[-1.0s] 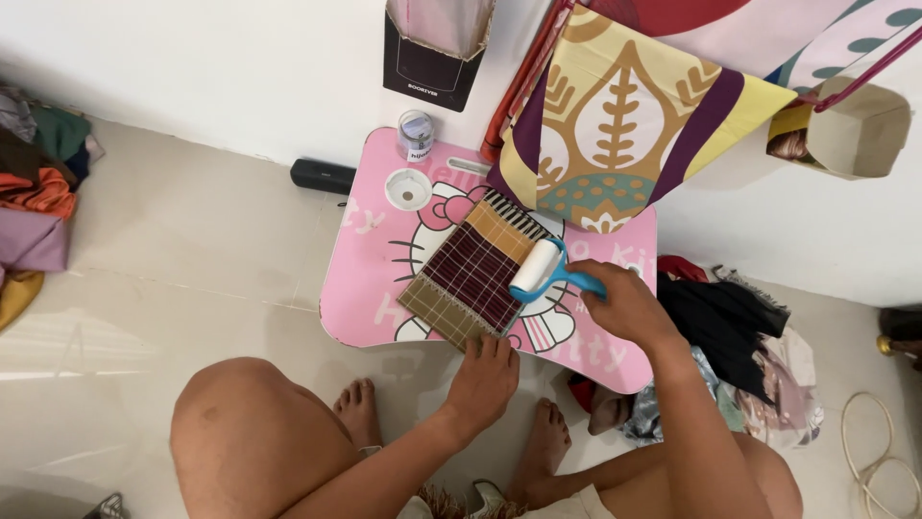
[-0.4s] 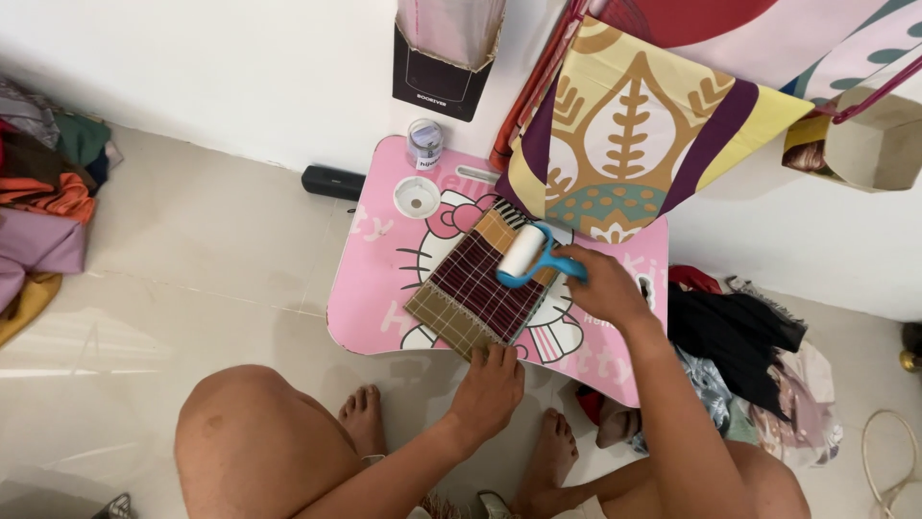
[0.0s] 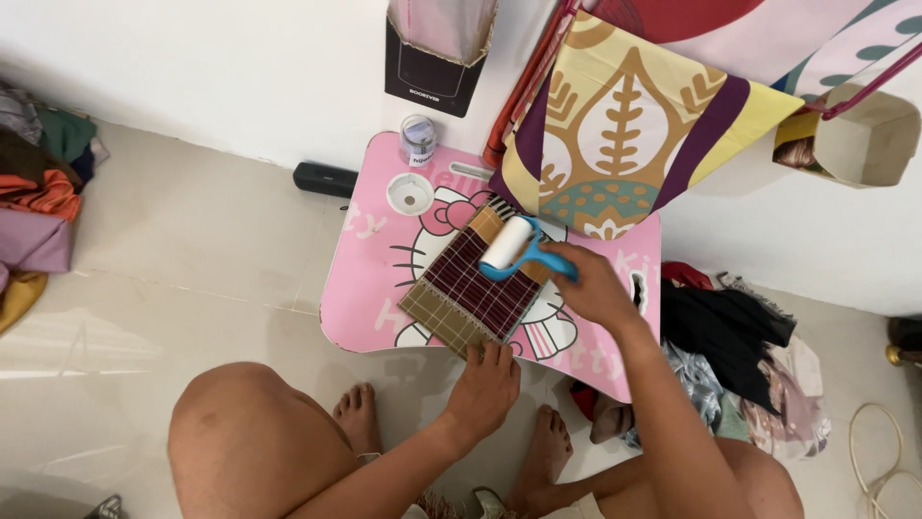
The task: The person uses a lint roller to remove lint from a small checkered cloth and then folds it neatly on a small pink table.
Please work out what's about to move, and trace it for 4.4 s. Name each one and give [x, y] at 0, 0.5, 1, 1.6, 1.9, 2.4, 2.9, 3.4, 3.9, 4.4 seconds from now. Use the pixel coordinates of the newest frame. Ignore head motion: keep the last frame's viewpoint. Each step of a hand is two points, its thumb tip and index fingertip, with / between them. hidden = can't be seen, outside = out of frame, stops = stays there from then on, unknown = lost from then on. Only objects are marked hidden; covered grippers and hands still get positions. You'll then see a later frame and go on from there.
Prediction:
blue-handled lint roller: [516, 249] [543, 272] [482, 254] [497, 304] [465, 283] [473, 328] [500, 345] [464, 296] [523, 329] [471, 258]
left hand: [500, 385]/[503, 363] [501, 385]/[506, 361] [503, 393]/[509, 357] [521, 412]/[492, 399] [479, 358]/[484, 374] [485, 377]/[486, 381] [467, 384]/[480, 378] [470, 363]/[478, 366] [473, 357]/[481, 368] [474, 354]/[480, 366]
right hand: [558, 275]/[541, 245] [580, 294]/[562, 273] [518, 285]/[503, 256] [530, 332]/[515, 299] [499, 322]/[486, 287] [505, 358]/[490, 324] [534, 374]/[512, 342] [494, 334]/[479, 301] [562, 349]/[539, 325] [504, 291]/[489, 261]

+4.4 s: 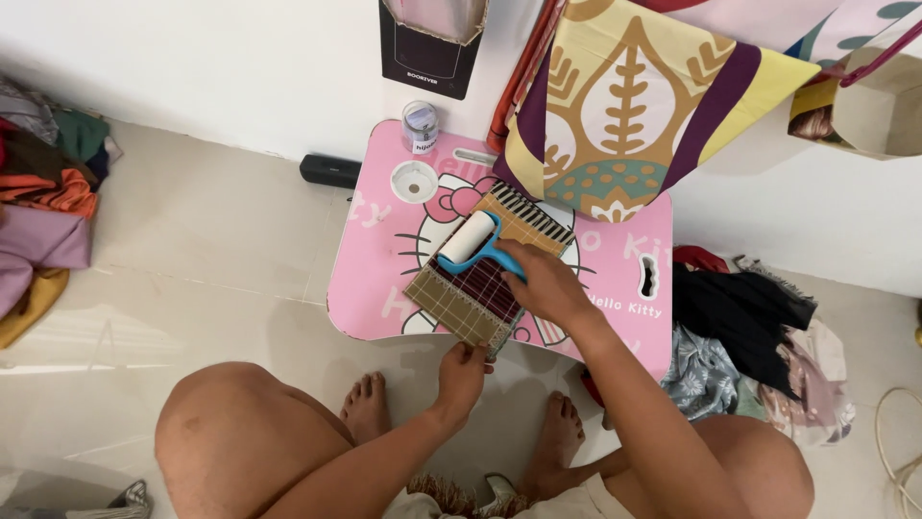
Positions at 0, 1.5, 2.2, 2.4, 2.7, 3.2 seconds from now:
blue-handled lint roller: [477, 245] [517, 223] [530, 266] [555, 276] [496, 276] [508, 294]
left hand: [483, 342]/[489, 354] [482, 346]/[463, 302] [480, 347]/[462, 302] [479, 347]/[461, 302] [460, 325]/[448, 299] [432, 297]/[431, 272]
right hand: [510, 278]/[495, 248] [551, 246]/[534, 221] [565, 290]/[548, 264] [592, 296]/[572, 270] [538, 300]/[518, 271] [545, 325]/[525, 293]

